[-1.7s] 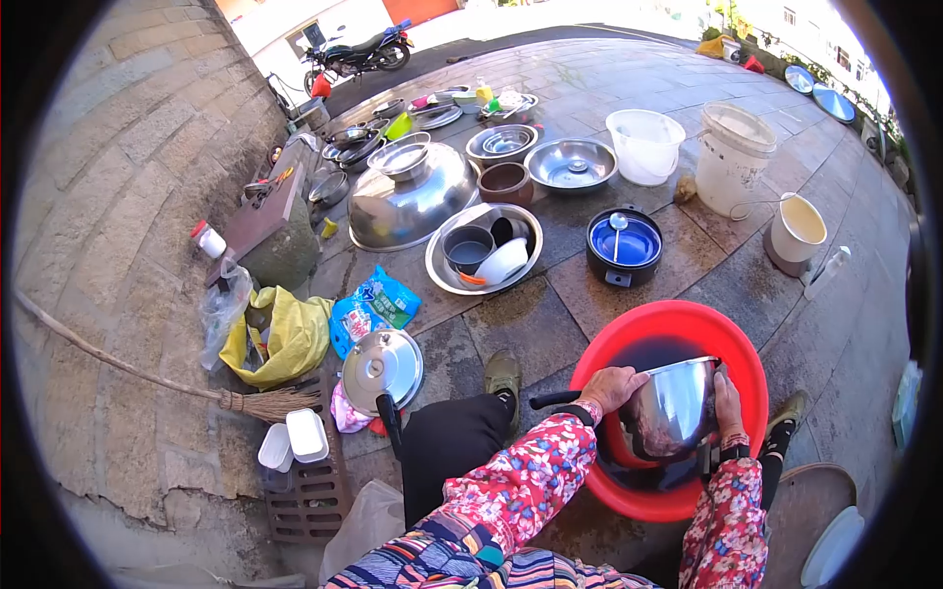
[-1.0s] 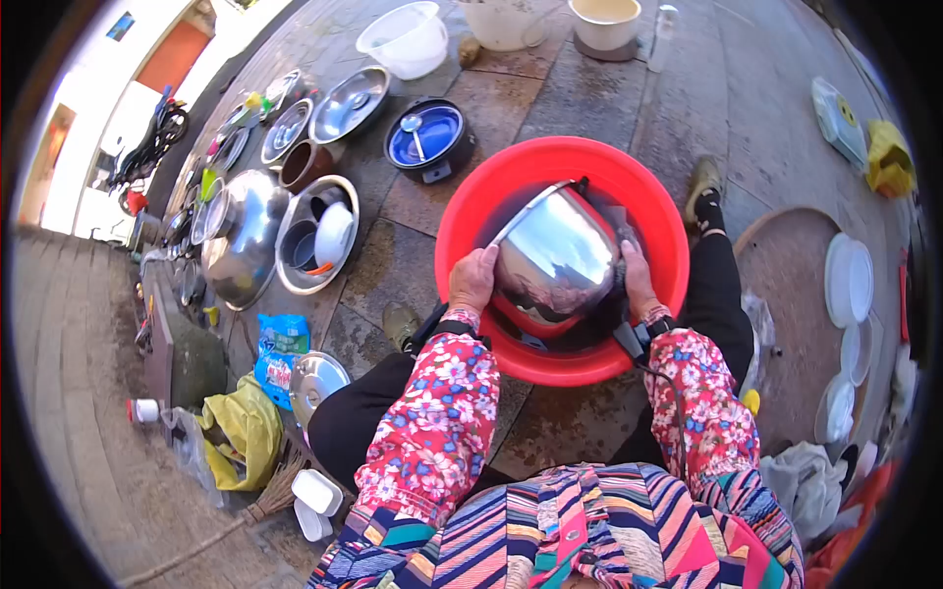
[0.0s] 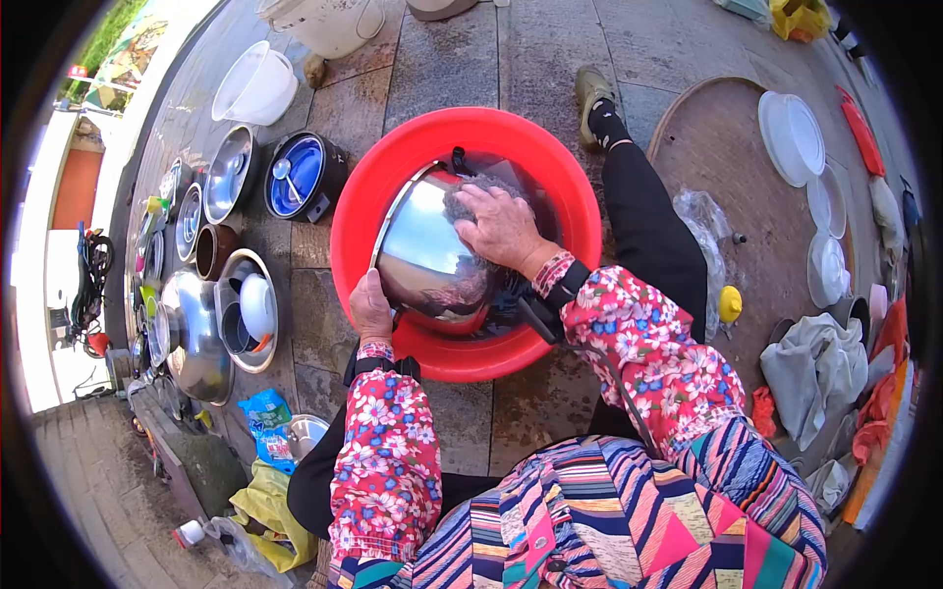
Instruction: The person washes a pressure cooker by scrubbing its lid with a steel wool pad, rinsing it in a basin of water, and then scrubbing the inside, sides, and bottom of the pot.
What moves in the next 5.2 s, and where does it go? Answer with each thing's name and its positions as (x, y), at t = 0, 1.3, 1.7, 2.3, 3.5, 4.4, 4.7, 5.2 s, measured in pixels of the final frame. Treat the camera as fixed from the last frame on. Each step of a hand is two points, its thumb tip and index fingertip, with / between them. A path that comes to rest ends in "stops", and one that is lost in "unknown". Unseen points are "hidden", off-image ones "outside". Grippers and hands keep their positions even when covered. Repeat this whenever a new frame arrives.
gray steel wool pad: (471, 200) (424, 187) (443, 181) (379, 217) (500, 186) (509, 209) (466, 179) (430, 197)
left hand: (369, 270)/(383, 283) (393, 308)/(375, 314) (410, 330)/(380, 325) (401, 322)/(378, 316) (411, 360)/(386, 353) stops
right hand: (461, 226)/(460, 197) (428, 206)/(421, 186) (451, 201)/(451, 191) (374, 244)/(374, 220) (490, 206)/(488, 191) (492, 232)/(498, 208) (466, 197)/(468, 197) (397, 272)/(398, 216)

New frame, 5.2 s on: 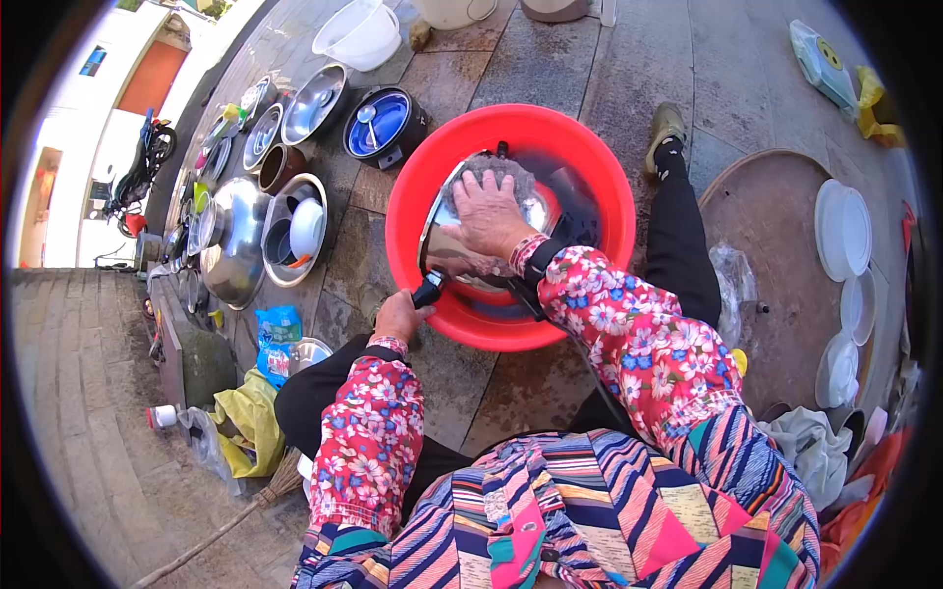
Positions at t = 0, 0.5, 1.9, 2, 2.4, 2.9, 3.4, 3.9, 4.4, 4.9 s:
steel pressure cooker pot with black handle: (482, 228) (510, 230) (483, 257) (493, 256) (487, 239) stops
gray steel wool pad: (495, 177) (573, 227) (492, 295) (504, 287) (508, 235) (453, 250) (473, 184) (503, 166) (514, 179) (507, 224)
left hand: (432, 312)/(412, 303) (483, 341)/(474, 339) (496, 372)/(510, 368) (502, 378)/(511, 377) (485, 377)/(480, 373) (463, 363)/(451, 350) (461, 362)/(453, 354) (458, 358)/(449, 350) stops
right hand: (447, 231)/(463, 184) (562, 258)/(556, 226) (497, 325)/(480, 296) (491, 331)/(474, 304) (511, 270)/(488, 247) (473, 280)/(442, 258) (473, 191)/(455, 171) (500, 171)/(494, 161) (512, 193)/(518, 183) (500, 244)/(499, 231)

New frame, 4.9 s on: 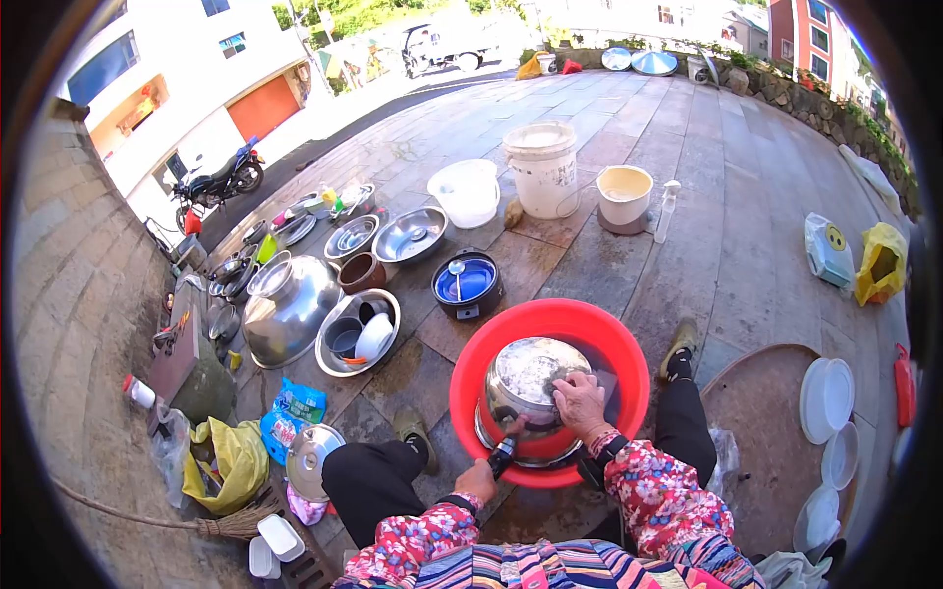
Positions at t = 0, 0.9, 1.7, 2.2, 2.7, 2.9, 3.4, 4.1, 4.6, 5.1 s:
gray steel wool pad: (564, 383) (578, 357) (585, 360) (589, 376) (586, 384) (575, 364) (548, 382) (583, 382) (569, 411) (550, 410)
right hand: (556, 396)/(557, 386) (574, 354)/(574, 351) (584, 362)/(581, 359) (585, 370)/(585, 366) (584, 376)/(582, 374) (571, 355)/(571, 354) (549, 388)/(551, 386) (577, 372)/(580, 370) (570, 395)/(575, 394) (549, 400)/(556, 399)

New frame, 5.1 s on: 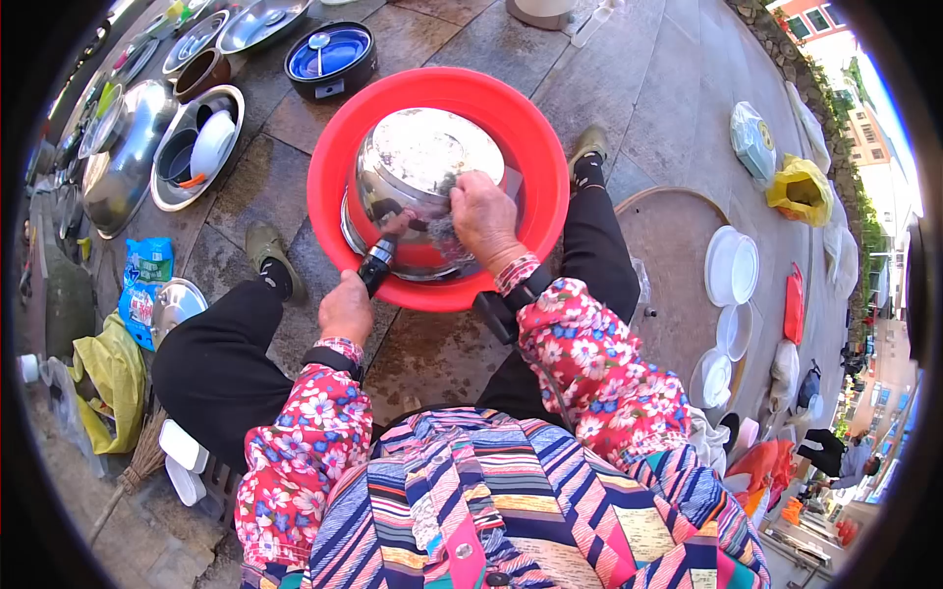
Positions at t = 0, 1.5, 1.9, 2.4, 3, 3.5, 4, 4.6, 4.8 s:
gray steel wool pad: (454, 206) (373, 133) (403, 180) (408, 159) (415, 124) (387, 150) (435, 127) (402, 130) (420, 122)
right hand: (453, 192)/(462, 190) (379, 148)/(371, 149) (409, 215)/(387, 184) (409, 169)/(397, 157) (402, 119)/(401, 114) (378, 148)/(380, 144) (421, 107)/(425, 105) (397, 114)/(402, 114) (405, 107)/(412, 108)

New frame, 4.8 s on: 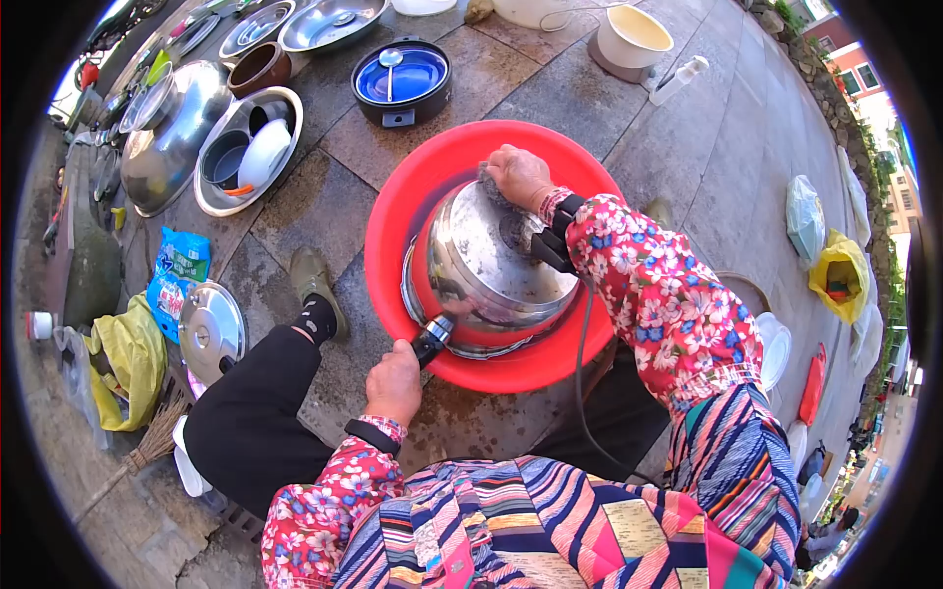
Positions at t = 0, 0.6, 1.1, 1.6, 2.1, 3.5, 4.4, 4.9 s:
gray steel wool pad: (498, 191) (495, 222) (484, 219) (479, 256) (558, 266) (534, 279) (507, 283) (494, 278)
right hand: (485, 171)/(492, 173) (488, 211)/(491, 210) (478, 220)/(484, 220) (471, 242)/(474, 241) (553, 269)/(558, 268) (521, 313)/(531, 292) (496, 298)/(511, 272) (480, 294)/(494, 268)

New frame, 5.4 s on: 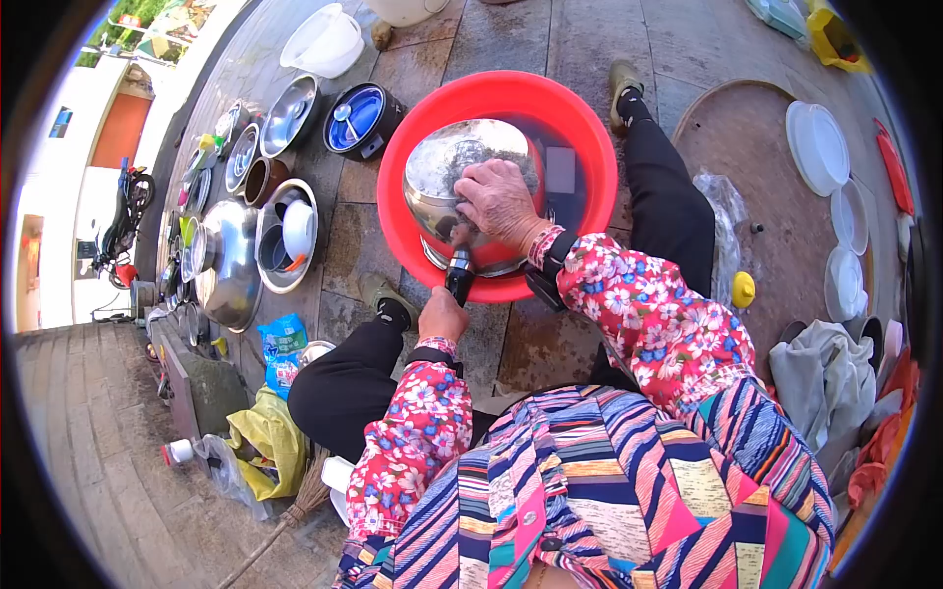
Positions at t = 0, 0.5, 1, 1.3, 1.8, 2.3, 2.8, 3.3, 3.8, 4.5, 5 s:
steel pressure cooker pot with black handle: (470, 186) (470, 192) (460, 189) (464, 184) (462, 201) (455, 202) (451, 199) (452, 202) (449, 205) (468, 195) (465, 185)
gray steel wool pad: (474, 163) (464, 191) (502, 149) (458, 193) (435, 125) (415, 134) (432, 132) (394, 171) (388, 188) (444, 123) (477, 178)
left hand: (454, 308)/(441, 300) (453, 308)/(443, 299) (472, 309)/(461, 305) (503, 297)/(494, 291) (495, 309)/(488, 308) (492, 310)/(488, 309) (494, 308)/(490, 304) (490, 305)/(489, 302) (487, 307)/(483, 301) (495, 309)/(483, 306) (499, 308)/(490, 298)
right hand: (462, 208)/(463, 196) (475, 242)/(450, 214) (508, 192)/(484, 163) (458, 250)/(435, 225) (424, 158)/(424, 142) (413, 167)/(420, 157) (430, 146)/(427, 134) (394, 213)/(401, 195) (397, 215)/(396, 209) (435, 127)/(436, 127) (448, 236)/(448, 187)

